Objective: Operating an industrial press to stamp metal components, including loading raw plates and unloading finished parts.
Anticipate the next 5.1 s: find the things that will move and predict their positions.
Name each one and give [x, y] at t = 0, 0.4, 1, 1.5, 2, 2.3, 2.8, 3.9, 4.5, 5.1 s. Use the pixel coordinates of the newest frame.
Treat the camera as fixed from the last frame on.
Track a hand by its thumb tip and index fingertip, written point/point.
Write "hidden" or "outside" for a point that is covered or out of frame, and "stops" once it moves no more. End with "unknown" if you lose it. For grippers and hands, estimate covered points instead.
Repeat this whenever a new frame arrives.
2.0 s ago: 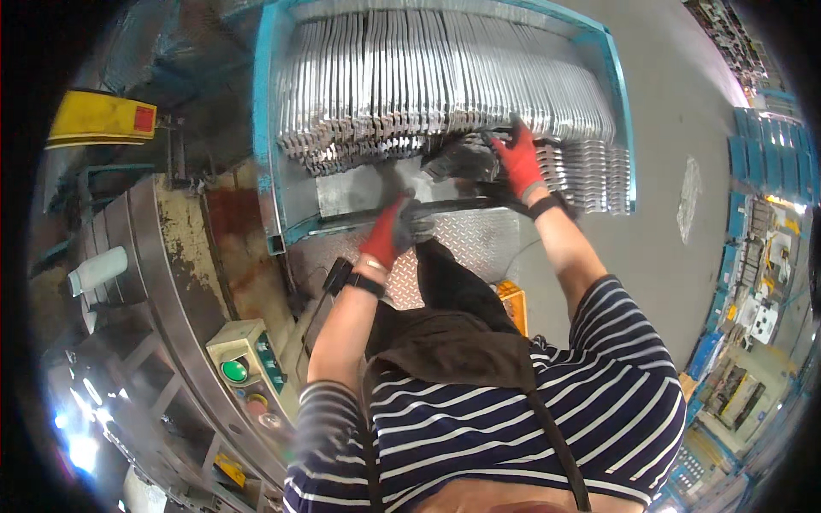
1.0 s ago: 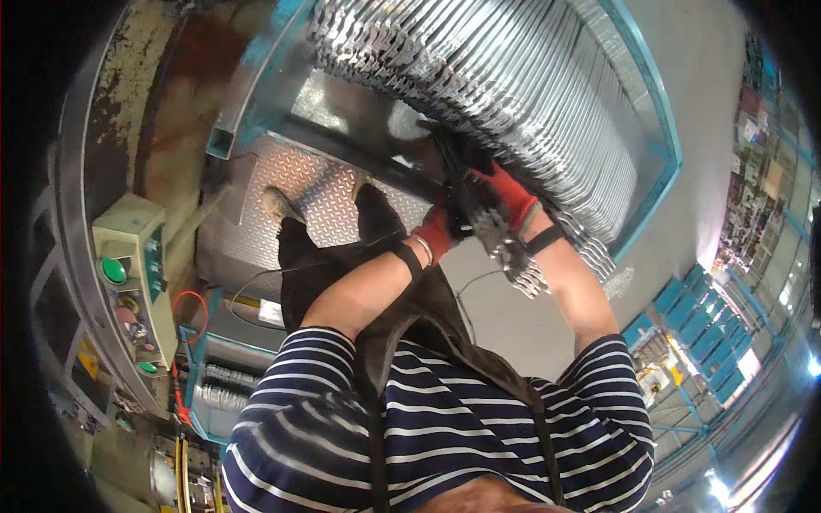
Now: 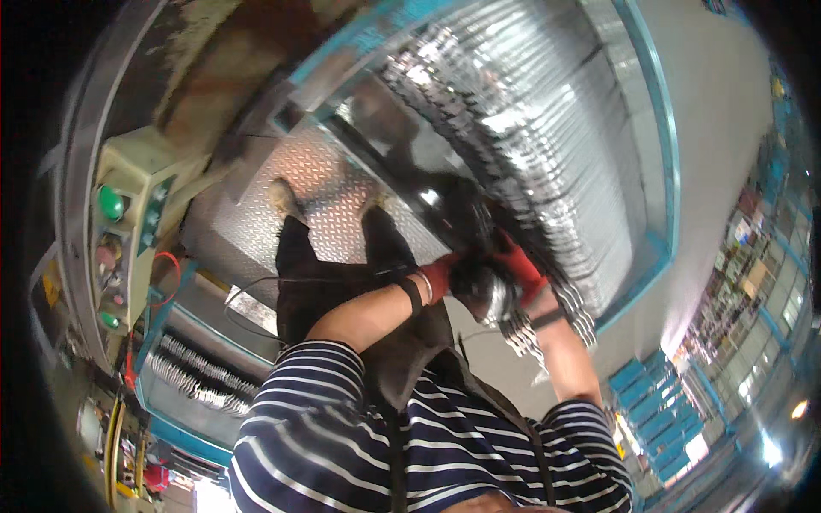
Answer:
stack of raw metal plates: [485, 269] [462, 286] [246, 350] [83, 303] [54, 221] [56, 198] [71, 161] [67, 209] stops
stack of raw metal plates: hidden hidden hidden hidden hidden hidden hidden [544, 316] [527, 286] [502, 283]
left hand: [476, 252]/[490, 258] [460, 295]/[458, 297] [281, 408]/[282, 309] [107, 300]/[110, 274] [72, 199]/[80, 182] [72, 203]/[72, 180] [83, 197]/[55, 183] [370, 269]/[359, 215] [486, 309]/[505, 276] [493, 272]/[500, 269]
right hand: [482, 256]/[485, 224] [482, 328]/[491, 288] [351, 457]/[399, 410] [93, 347]/[73, 277] unknown

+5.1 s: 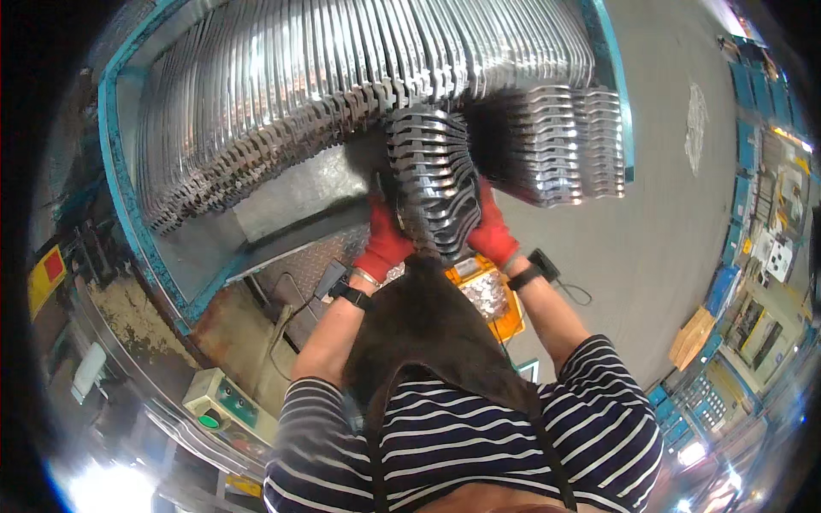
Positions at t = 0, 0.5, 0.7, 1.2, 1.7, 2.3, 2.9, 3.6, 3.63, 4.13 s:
stack of raw metal plates: [432, 186] [452, 218] [471, 260] [342, 321] [142, 446] [200, 460] [194, 446] [200, 444] stops
single raw metal plate: hidden hidden hidden hidden hidden hidden hidden [195, 473] [196, 476] [169, 506]
left hand: [399, 198]/[420, 177] [415, 205]/[449, 195] [413, 222]/[460, 214] [346, 443]/[226, 402] [160, 491]/[142, 478] [178, 454]/[160, 466] [212, 443]/[199, 455] [265, 447]/[261, 456] [265, 449]/[260, 457] [286, 465]/[285, 463]
right hand: [453, 228]/[476, 178] [463, 216]/[470, 184] [481, 248]/[496, 200] [402, 370]/[377, 353] [183, 454]/[175, 451] [165, 439]/[170, 443] [197, 463]/[180, 473] [192, 461]/[186, 474] [190, 464]/[184, 477] [159, 490]/[150, 502]

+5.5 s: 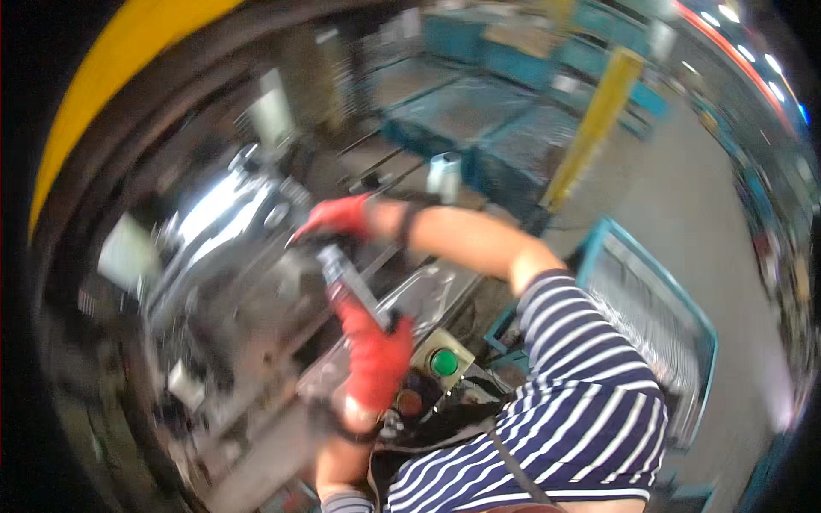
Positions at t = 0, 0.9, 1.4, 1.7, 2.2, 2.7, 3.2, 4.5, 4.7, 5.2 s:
single raw metal plate: [353, 282] [338, 255] [347, 249] [366, 259] [350, 250] [347, 257] [204, 263] stops
stamped metal part with holes: [218, 237] [203, 248] [201, 244] [209, 311] [265, 452] [277, 449] stops
left hand: [398, 319]/[342, 287] [215, 237]/[206, 214] [208, 231]/[196, 201] [212, 328]/[185, 293] [276, 460]/[242, 443] [282, 445]/[269, 427] [329, 455]/[299, 445] [344, 462]/[330, 460] [351, 457]/[330, 452] [353, 455]/[329, 454]
right hand: [317, 242]/[299, 239] [319, 235]/[326, 242] [338, 227]/[335, 225] [339, 208]/[328, 215] [336, 205]/[324, 212] [343, 222]/[336, 219] [270, 244]/[243, 228] [397, 275]/[382, 249] [468, 302]/[460, 280] [456, 353]/[448, 340]

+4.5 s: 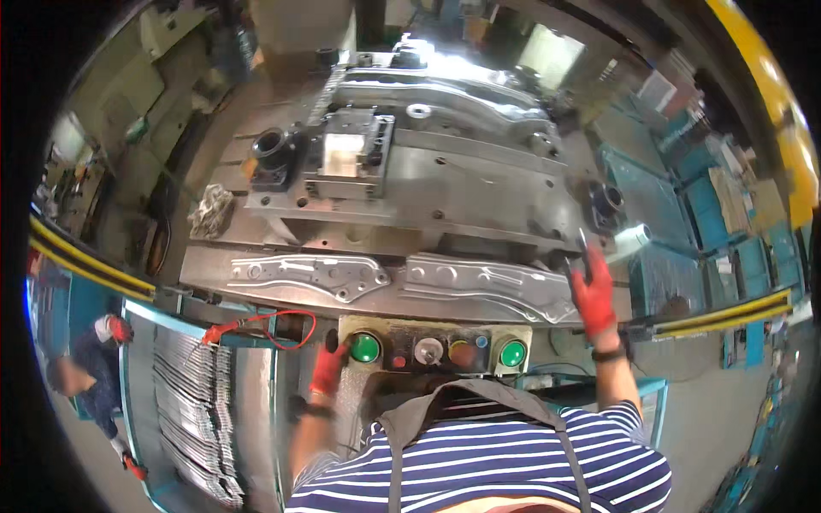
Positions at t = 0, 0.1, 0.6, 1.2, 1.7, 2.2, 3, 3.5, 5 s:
left hand: [351, 342]/[338, 328] [362, 344]/[348, 324] [361, 344]/[339, 323] [365, 338]/[338, 319] [364, 338]/[344, 317] [362, 338]/[343, 319] [361, 338]/[344, 318] [315, 318]/[313, 307] [263, 300]/[259, 300]
right hand: [574, 267]/[584, 242] [572, 332]/[582, 314] [508, 355]/[511, 341] [514, 343]/[519, 328] [520, 344]/[525, 330] [519, 345]/[522, 332] [517, 347]/[517, 338] [519, 353]/[513, 343] [455, 334]/[445, 321]

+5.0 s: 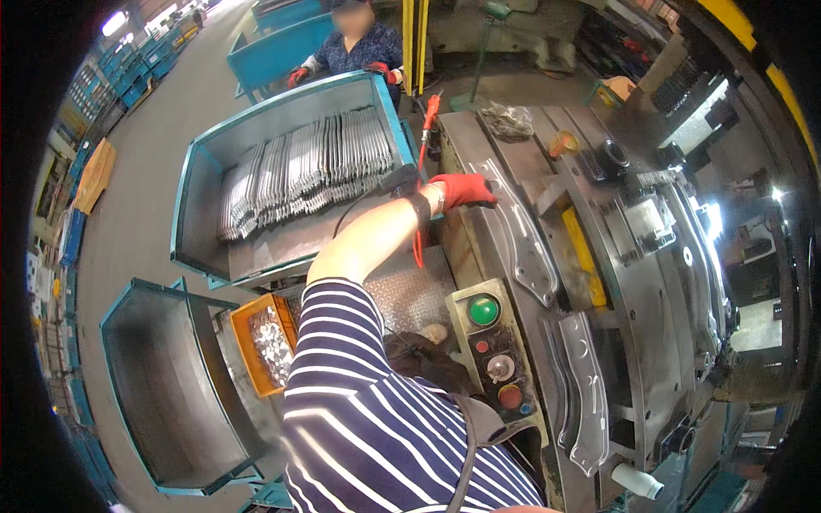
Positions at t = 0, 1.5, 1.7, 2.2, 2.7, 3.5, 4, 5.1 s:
left hand: [496, 203]/[486, 199] [422, 197]/[419, 189] [413, 230]/[408, 221] [420, 252]/[416, 246] [387, 335]/[377, 329] [407, 310]/[392, 293] [439, 216]/[443, 197] [444, 205]/[440, 190]
right hand: [514, 384]/[521, 371] [509, 373]/[517, 358] [510, 374]/[518, 359] [511, 379]/[520, 364] [511, 386]/[521, 373] [517, 390]/[526, 378] [548, 421]/[560, 412] [482, 213]/[502, 188]

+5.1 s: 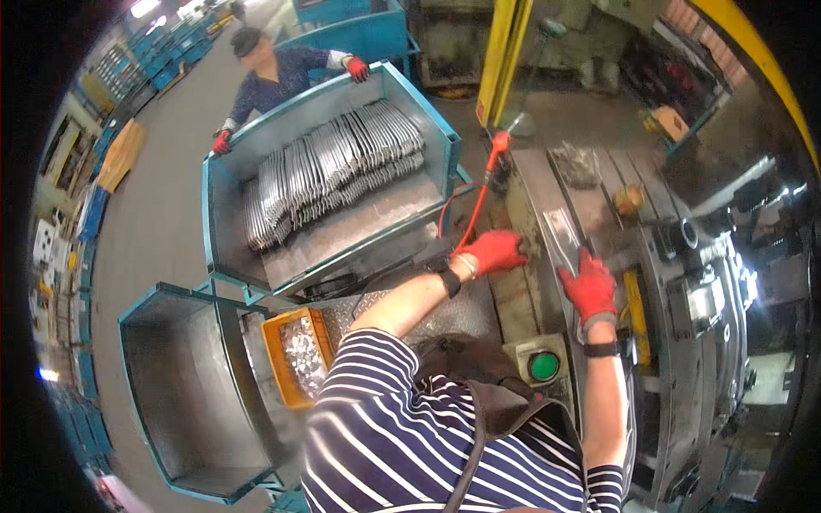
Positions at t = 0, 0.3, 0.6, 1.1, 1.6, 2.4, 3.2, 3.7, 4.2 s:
left hand: [524, 261]/[518, 241] [488, 295]/[482, 277] [461, 334]/[456, 323] [467, 343]/[460, 331] [504, 169]/[490, 162] [498, 153]/[491, 141] [490, 274]/[481, 260] [486, 333]/[482, 324] [528, 337]/[530, 319]
right hand: [561, 275]/[582, 250] [544, 305]/[562, 285] [541, 333]/[556, 318] [554, 352]/[566, 338] [575, 364]/[586, 351] [563, 342]/[570, 327] [555, 345]/[562, 327] [553, 427]/[570, 418] [549, 487]/[558, 492]

